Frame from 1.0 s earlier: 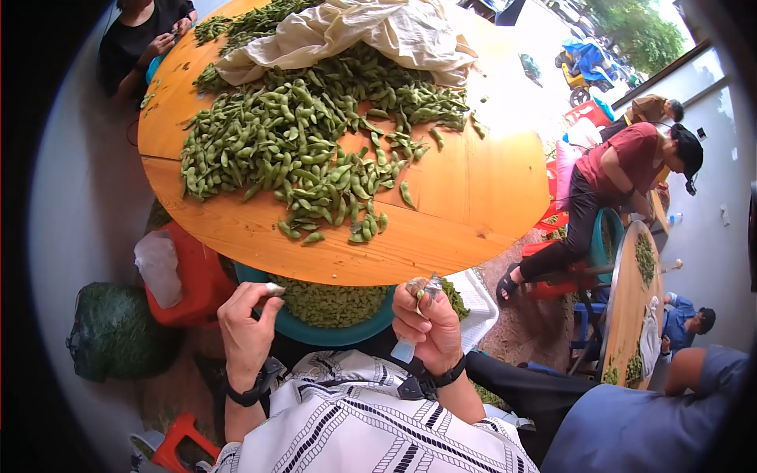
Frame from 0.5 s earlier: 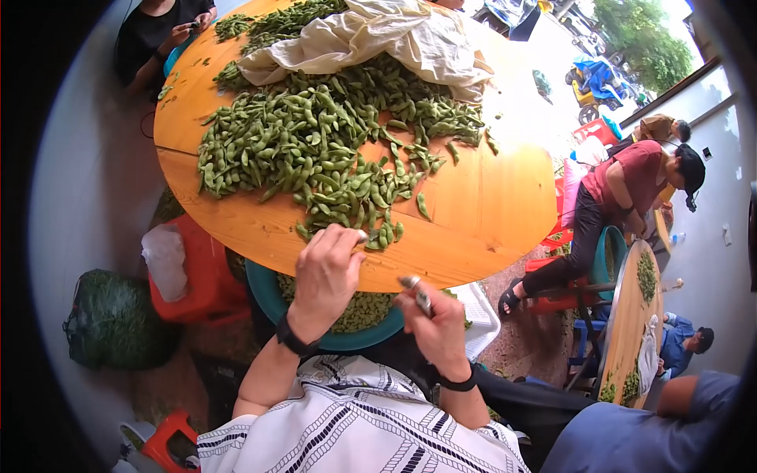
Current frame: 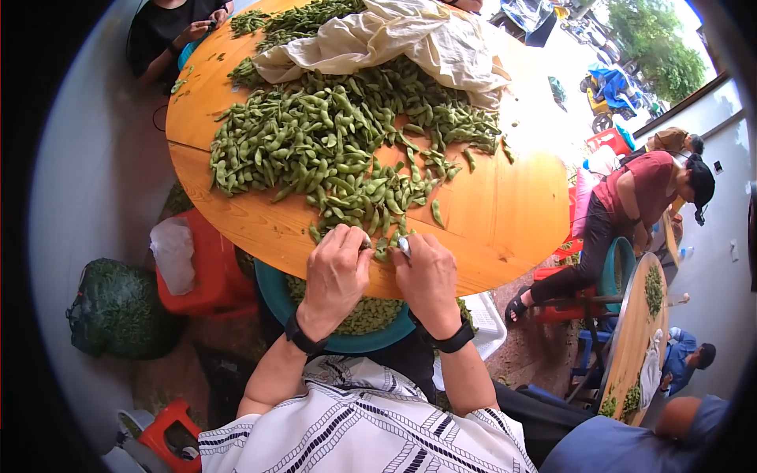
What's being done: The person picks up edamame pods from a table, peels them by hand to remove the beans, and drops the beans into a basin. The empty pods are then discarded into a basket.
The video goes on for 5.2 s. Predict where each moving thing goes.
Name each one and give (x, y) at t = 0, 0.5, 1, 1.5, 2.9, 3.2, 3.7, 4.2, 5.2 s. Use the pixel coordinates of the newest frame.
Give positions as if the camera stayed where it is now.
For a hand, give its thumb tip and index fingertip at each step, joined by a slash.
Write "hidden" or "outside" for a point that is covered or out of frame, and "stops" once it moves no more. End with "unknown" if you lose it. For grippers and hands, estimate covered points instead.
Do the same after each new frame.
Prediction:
green edamame pod: (383, 250) (419, 243) (482, 285) (404, 291) (380, 301) (386, 298) (401, 307) (404, 302) hidden
green edamame pod: (402, 226) (402, 226) (402, 226) (402, 226) (402, 226) (402, 226) (402, 226) (402, 226) (420, 246)
left hand: (365, 253)/(362, 244) (378, 246)/(375, 240) (451, 325)/(463, 306) (404, 275)/(406, 278) (394, 305)/(387, 286) (395, 303)/(390, 284) (397, 311)/(395, 280) (390, 315)/(394, 305) (373, 275)/(373, 263)
right hand: (398, 253)/(408, 250) (433, 261)/(437, 264) (490, 299)/(490, 299) (416, 321)/(409, 292) (400, 336)/(391, 317) (402, 319)/(399, 316) (418, 301)/(411, 304) (417, 300)/(412, 306) (423, 254)/(429, 249)

